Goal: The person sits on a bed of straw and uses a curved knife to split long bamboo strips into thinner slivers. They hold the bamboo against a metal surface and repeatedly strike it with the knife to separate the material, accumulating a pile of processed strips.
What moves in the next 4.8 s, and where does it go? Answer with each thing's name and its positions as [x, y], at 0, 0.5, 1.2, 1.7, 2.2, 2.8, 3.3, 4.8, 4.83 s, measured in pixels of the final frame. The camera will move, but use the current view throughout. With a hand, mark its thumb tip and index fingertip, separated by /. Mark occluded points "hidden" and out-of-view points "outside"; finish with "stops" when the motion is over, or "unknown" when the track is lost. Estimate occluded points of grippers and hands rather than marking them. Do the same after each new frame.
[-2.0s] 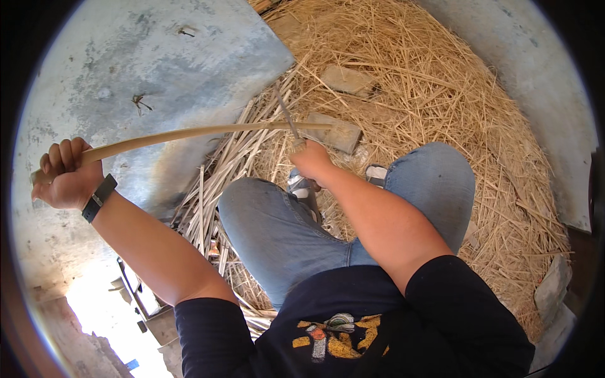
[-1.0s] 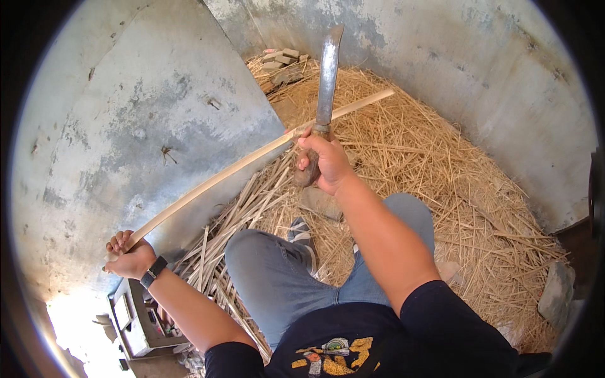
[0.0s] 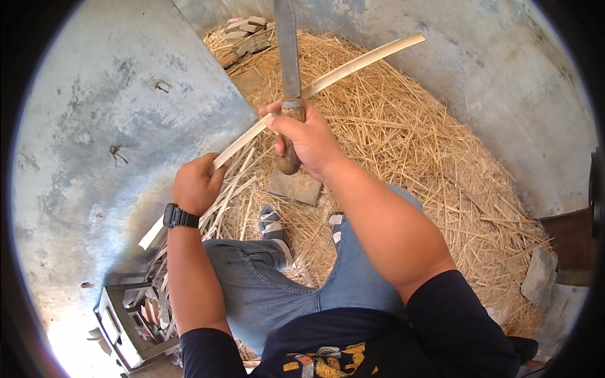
curved knife with wooden handle: [290, 76] [221, 132] [212, 174] [213, 191] [221, 177] [221, 176] [223, 169] [224, 164] [232, 141]
pale bamboo strip: [268, 120] [230, 114] [199, 150] [187, 156] [210, 162] [215, 165] [222, 162] [223, 170] [221, 167]
left hand: [227, 164]/[218, 160] [195, 156]/[191, 174] [167, 225]/[171, 240] [161, 243]/[161, 252] [175, 237]/[176, 248] [184, 239]/[184, 256] [192, 233]/[191, 244] [222, 240]/[204, 252] [221, 241]/[203, 253]
right hand: [270, 118]/[269, 112] [272, 146]/[277, 135] [269, 169]/[267, 156] [283, 174]/[277, 164] [290, 171]/[283, 159] [283, 178]/[280, 163] [287, 175]/[281, 162] [285, 167]/[283, 154] [288, 160]/[286, 148]

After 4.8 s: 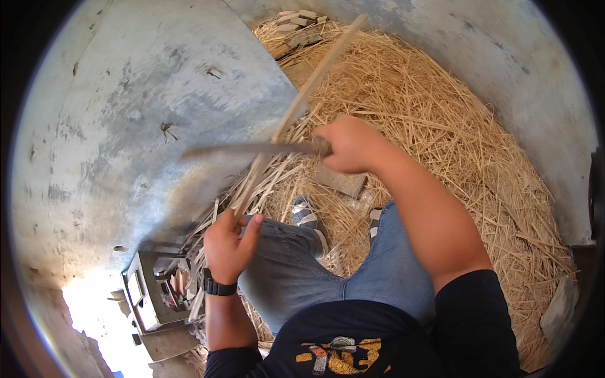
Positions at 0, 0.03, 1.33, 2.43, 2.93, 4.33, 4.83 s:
curved knife with wooden handle: [269, 148] [278, 129] [275, 126] [263, 165] [261, 165] [256, 165] [259, 174]
pale bamboo strip: [268, 154] [266, 151] [255, 153] [259, 155] [262, 158] [261, 159] [247, 163]
left hand: [259, 218]/[241, 227] [258, 219]/[240, 228] [236, 215]/[223, 222] [225, 215]/[230, 230] [230, 216]/[229, 224] [242, 230]/[222, 242] [238, 229]/[220, 241]
right hand: [327, 157]/[326, 145] [330, 150]/[329, 139] [337, 147]/[331, 140] [319, 163]/[317, 153] [316, 161]/[316, 151] [309, 162]/[315, 146] [313, 166]/[315, 148]

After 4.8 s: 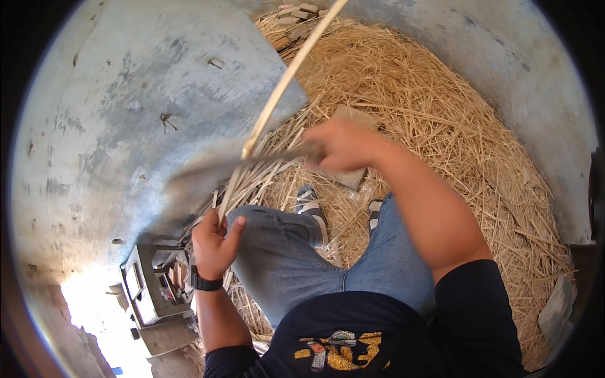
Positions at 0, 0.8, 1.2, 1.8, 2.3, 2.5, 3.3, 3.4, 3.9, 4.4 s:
curved knife with wooden handle: [260, 160] [402, 73] [409, 68] [413, 49] [425, 78] [429, 77] [410, 81] [408, 78] [396, 65] [373, 46]
pale bamboo strip: [249, 148] [183, 319] [233, 365] hidden hidden hidden hidden hidden hidden hidden
brownish bamboo strip with dark node: hidden [273, 342] [273, 342] [273, 342] [273, 342] [273, 341] [214, 329] [201, 323] [182, 263] [197, 183]
left hand: [237, 216]/[219, 228] [213, 341]/[222, 352] [255, 374]/outside [295, 344]/[299, 350] [306, 339]/[315, 345] [301, 342]/[309, 347] [225, 324]/[228, 325] [216, 322]/[217, 324] [198, 301]/[187, 294] [177, 240]/[167, 225]
right hand: [316, 152]/[317, 135] [390, 87]/[401, 95] [397, 81]/[408, 89] [401, 70]/[412, 77] [414, 92]/[427, 101] [414, 88]/[425, 97] [403, 100]/[411, 108] [400, 96]/[409, 106] [382, 86]/[392, 95] [337, 72]/[347, 75]

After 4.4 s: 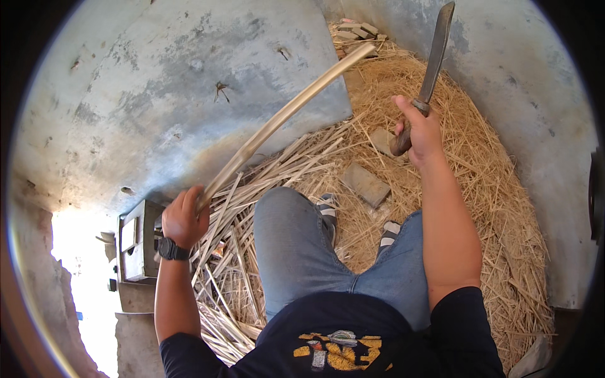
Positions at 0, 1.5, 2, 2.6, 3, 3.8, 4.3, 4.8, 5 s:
curved knife with wooden handle: [429, 83] [419, 108] [404, 116] [385, 127] [388, 116] [331, 104] [320, 143] [325, 165] [339, 161]
brownish bamboo strip with dark node: [241, 156] [286, 122] [269, 114] [265, 112] [267, 129] [283, 114] [290, 117] [284, 119] [282, 124]
left hand: [204, 204]/[200, 186] [106, 171]/[97, 159] [77, 152]/[101, 99] [82, 69]/[96, 69] [154, 61]/[192, 52] [204, 51]/[227, 68] [192, 51]/[221, 63] [183, 61]/[207, 70] [181, 65]/[205, 74]
right hand: [396, 96]/[401, 102] [398, 108]/[396, 117] [389, 112]/[385, 122] [371, 124]/[372, 138] [380, 131]/[387, 136] [329, 155]/[339, 144] [324, 186]/[330, 175] [327, 191]/[333, 180] [336, 192]/[341, 184]

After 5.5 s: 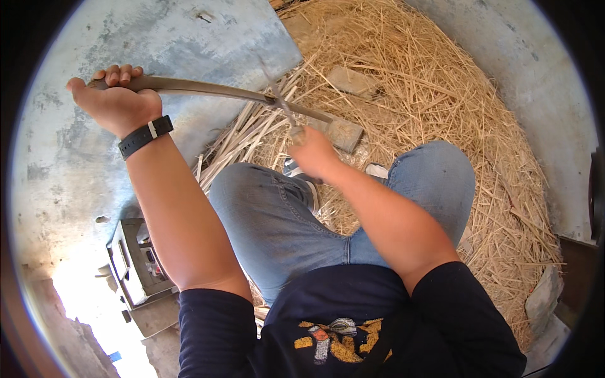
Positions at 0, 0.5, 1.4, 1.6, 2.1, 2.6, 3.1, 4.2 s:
curved knife with wooden handle: [287, 112] [268, 111] [275, 106] [288, 113] [258, 108] [295, 111] [305, 120] [244, 85]
brownish bamboo strip with dark node: [219, 90] [223, 92] [225, 90] [224, 85] [225, 90] [231, 85] [225, 92] [154, 141]
left hand: [74, 89]/[102, 77] [75, 90]/[101, 82] [73, 88]/[102, 79] [69, 80]/[100, 71] [73, 80]/[101, 73] [79, 61]/[103, 67] [88, 72]/[99, 81] unknown
right hand: [292, 149]/[298, 140] [281, 152]/[287, 136] [284, 149]/[289, 132] [289, 146]/[294, 132] [286, 148]/[291, 135] [296, 145]/[303, 138] [307, 151]/[316, 143] [289, 128]/[296, 111]

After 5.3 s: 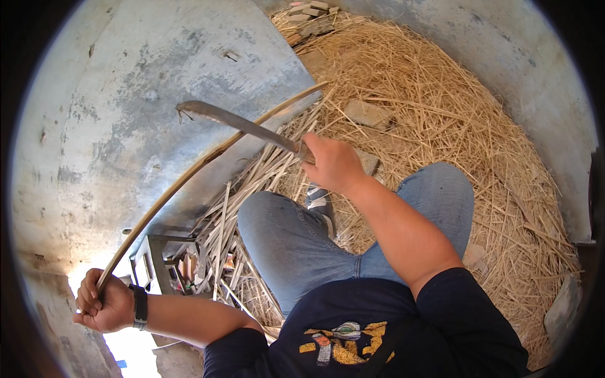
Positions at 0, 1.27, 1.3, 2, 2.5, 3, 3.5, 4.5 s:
curved knife with wooden handle: [257, 130] [281, 116] [275, 120] [292, 106] [269, 129] [299, 105] [291, 117] [285, 123]
brownish bamboo strip with dark node: [192, 171] [186, 175] [186, 175] [183, 176] [190, 177] [184, 180] [187, 179] [189, 184]
left hand: [72, 314]/[92, 314] [77, 327]/[96, 328] [77, 326]/[96, 326] [81, 338]/[99, 337] [78, 325]/[96, 327] [81, 339]/[99, 339] [78, 332]/[95, 333] [79, 333]/[98, 333]
right hand: [307, 161]/[311, 145] [316, 156]/[321, 143] [313, 158]/[318, 146] [320, 151]/[326, 134] [316, 156]/[319, 145] [326, 149]/[332, 137] [323, 151]/[326, 140] [323, 153]/[325, 141]

